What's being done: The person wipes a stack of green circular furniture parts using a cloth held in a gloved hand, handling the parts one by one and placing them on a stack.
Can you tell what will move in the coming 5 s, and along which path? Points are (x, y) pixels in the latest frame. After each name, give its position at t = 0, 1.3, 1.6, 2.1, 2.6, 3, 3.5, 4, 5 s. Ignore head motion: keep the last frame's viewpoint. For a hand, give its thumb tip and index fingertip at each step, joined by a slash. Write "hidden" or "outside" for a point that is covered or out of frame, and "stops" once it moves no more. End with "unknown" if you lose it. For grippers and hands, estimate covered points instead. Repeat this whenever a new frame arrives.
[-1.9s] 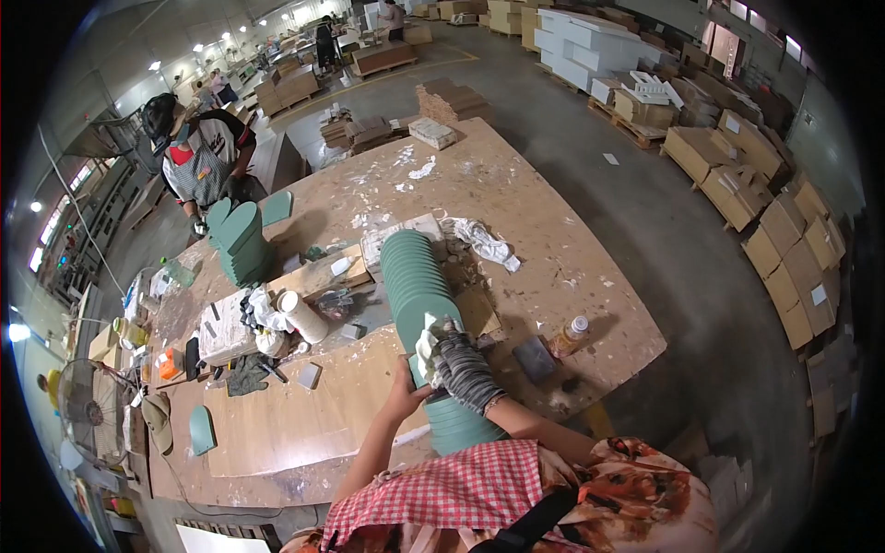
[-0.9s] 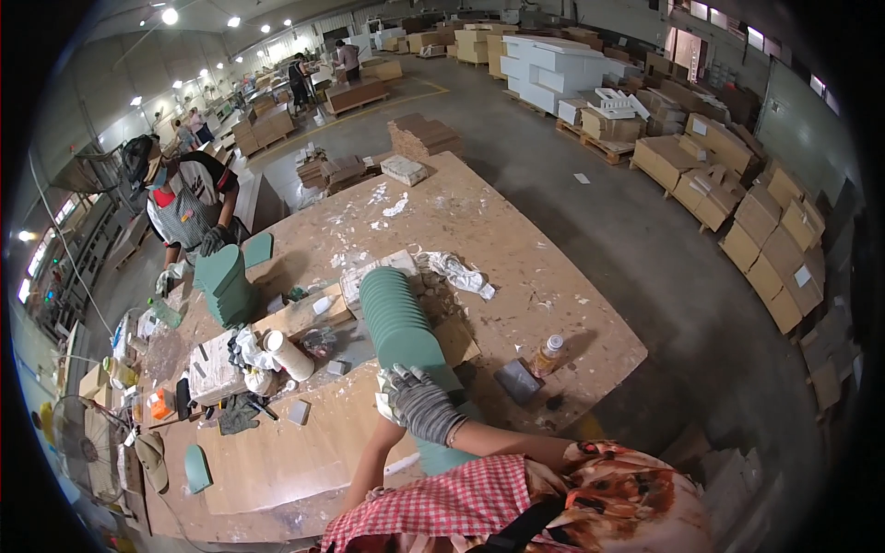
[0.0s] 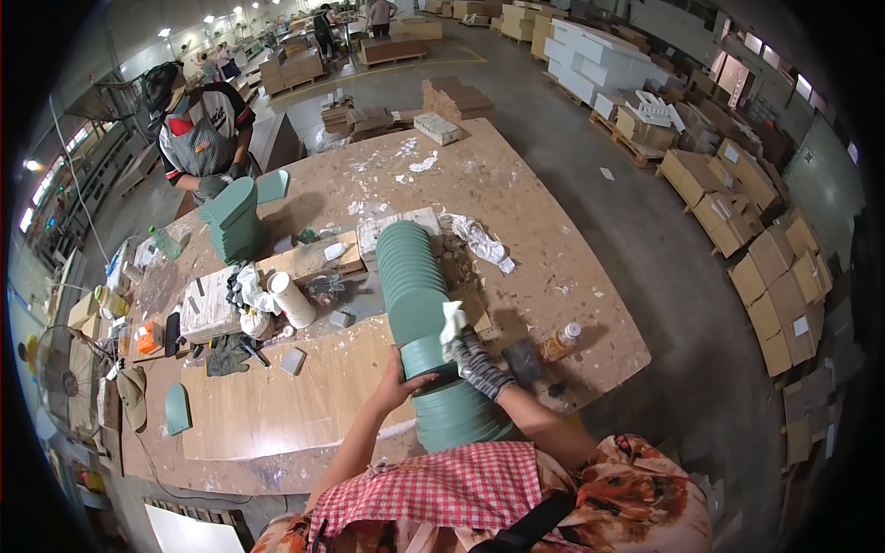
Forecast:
white wiping cloth: (452, 324) (387, 372) (440, 330) (445, 321) (442, 330) (442, 337) (456, 327) (450, 325) hidden
bunch of green rounded panels: (444, 391) (454, 380) (444, 389) (439, 384) (441, 385) (433, 387) (443, 387) (440, 382) (456, 369)
left hand: (432, 379)/(412, 348) (418, 385)/(391, 347) (423, 387)/(409, 356) (416, 377)/(404, 340) (423, 378)/(408, 343) (421, 383)/(407, 347) (426, 382)/(414, 344) (423, 378)/(409, 339) (418, 385)/(387, 340)
right hand: (451, 343)/(456, 327) (397, 373)/(396, 357) (452, 341)/(446, 319) (447, 338)/(446, 325) (448, 342)/(450, 321) (448, 349)/(450, 325) (464, 343)/(466, 324) (456, 339)/(459, 322) (399, 375)/(399, 362)

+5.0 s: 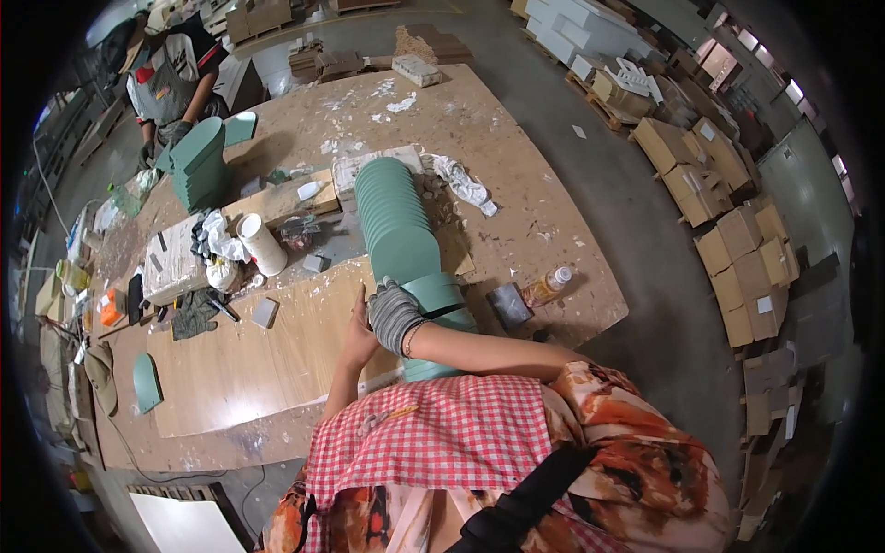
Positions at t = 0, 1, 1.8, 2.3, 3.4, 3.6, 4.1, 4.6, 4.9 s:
white wiping cloth: hidden (372, 308) (429, 270) (440, 265) (378, 322) (381, 324) (386, 302) (457, 280) (445, 268)
bunch of green rounded panels: (438, 314) (441, 327) (422, 342) (424, 337) (441, 331) (439, 325) (421, 352) (427, 325) (423, 326)
left hand: (399, 332)/(363, 285) (388, 339)/(380, 301) (387, 340)/(383, 302) (388, 339)/(386, 298) (398, 331)/(357, 287) (396, 327)/(360, 286) (394, 335)/(366, 286) (390, 333)/(386, 301) (389, 332)/(385, 300)
right hand: (379, 323)/(377, 308) (376, 317)/(371, 297) (432, 280)/(430, 274) (440, 280)/(437, 276) (381, 330)/(380, 317) (383, 330)/(387, 318) (402, 311)/(393, 289) (452, 298)/(447, 291) (444, 286)/(440, 280)

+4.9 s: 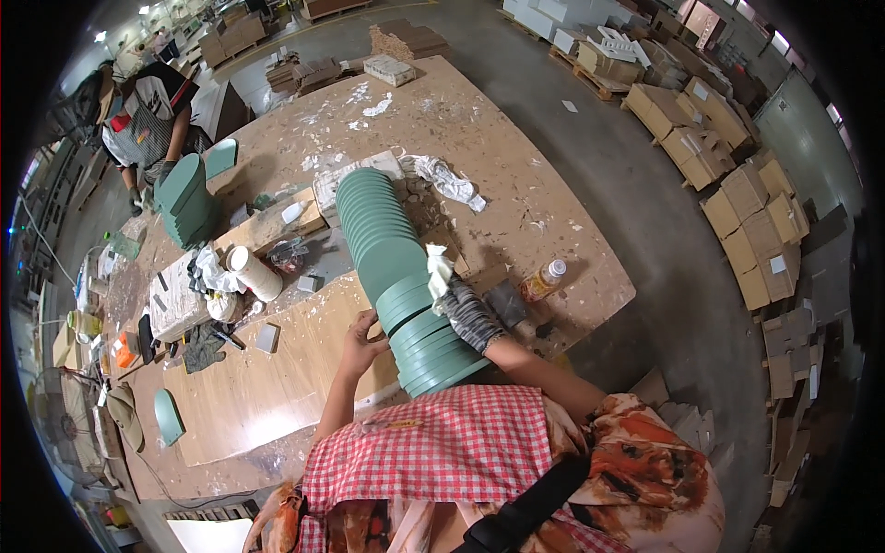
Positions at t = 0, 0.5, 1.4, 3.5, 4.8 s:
white wiping cloth: (438, 272) (365, 322) (428, 262) hidden (428, 319)
bunch of green rounded panels: (425, 332) (430, 318) (427, 333) (442, 335) (424, 349)
left hand: (392, 342)/(384, 311) (389, 335)/(381, 316) (390, 345)/(379, 312) (460, 290)/(431, 291) (438, 274)/(431, 280)
right hand: (439, 291)/(435, 285) (367, 327)/(369, 313) (441, 271)/(433, 269) (394, 351)/(381, 334) (428, 329)/(413, 311)

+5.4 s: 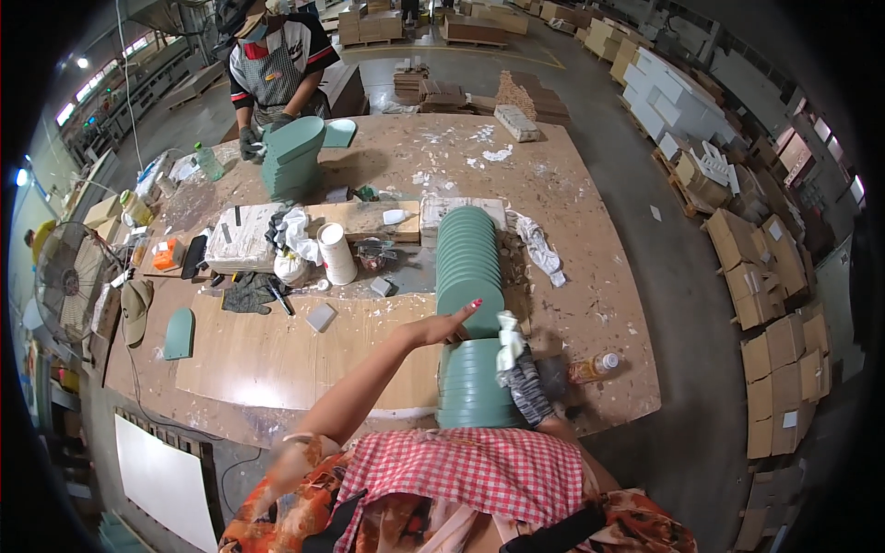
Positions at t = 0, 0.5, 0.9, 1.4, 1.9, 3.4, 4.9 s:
white wiping cloth: (509, 340) (433, 369) (432, 368) (501, 333) (537, 389) (505, 319) (435, 365)
bunch of green rounded panels: (474, 382) (487, 369) (474, 382) (477, 383) (479, 380) (479, 381) (488, 376)
left hand: (472, 306)/(464, 336) (488, 298)/(469, 326) (509, 317)/(484, 324) (460, 307)/(456, 342) (440, 328)/(455, 330) (447, 381)/(448, 356) (439, 293)/(464, 325)
right hand: (503, 353)/(507, 331) (434, 375)/(438, 369) (438, 375)/(437, 365) (497, 354)/(500, 341) (542, 421)/(545, 418) (515, 335)/(508, 334) (440, 373)/(441, 363)

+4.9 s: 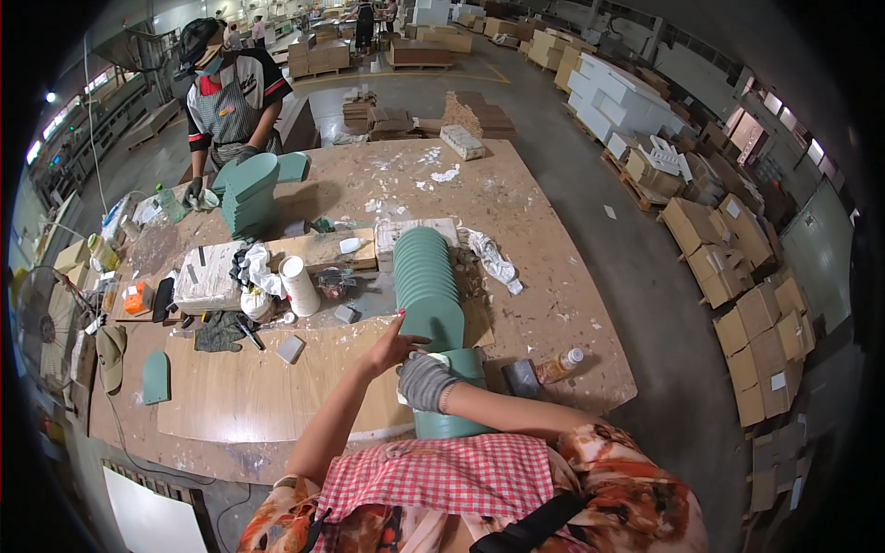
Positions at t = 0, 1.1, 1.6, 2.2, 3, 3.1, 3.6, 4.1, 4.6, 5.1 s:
white wiping cloth: (405, 383) (467, 344) (417, 371) (484, 360) (435, 353) (449, 350) (485, 358) (441, 366) hidden hidden
bunch of green rounded panels: (458, 387) (447, 395) (446, 403) (458, 393) (437, 410) (442, 406) (456, 394) (440, 407) (450, 396) (455, 396)
left hand: (400, 313)/(428, 342) (409, 324)/(428, 346) (408, 330)/(419, 345) (431, 354)/(439, 346) (414, 350)/(427, 351) (416, 351)/(426, 355) (419, 351)/(428, 357) stops
right hand: (411, 390)/(411, 380) (464, 367)/(466, 340) (425, 381)/(420, 356) (486, 373)/(487, 366) (444, 375)/(446, 347) (450, 370)/(455, 344) (472, 375)/(475, 358) (454, 382)/(455, 358) unknown

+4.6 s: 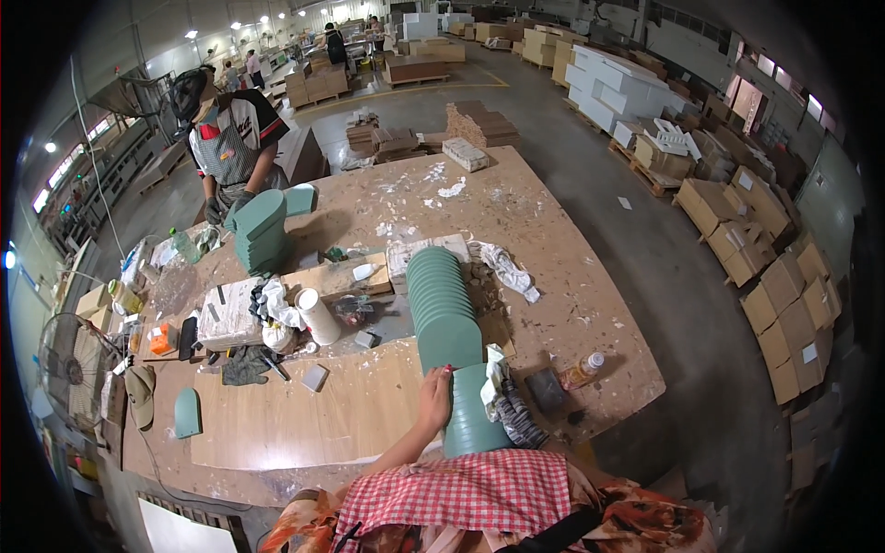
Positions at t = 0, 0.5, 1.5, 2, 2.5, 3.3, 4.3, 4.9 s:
white wiping cloth: hidden hidden (482, 376) (505, 380) (576, 337) (587, 344) (610, 340) (637, 334)
small bottle of amber liquid: (582, 373) (582, 373) (582, 373) (582, 373) hidden hidden (584, 367) (621, 315)

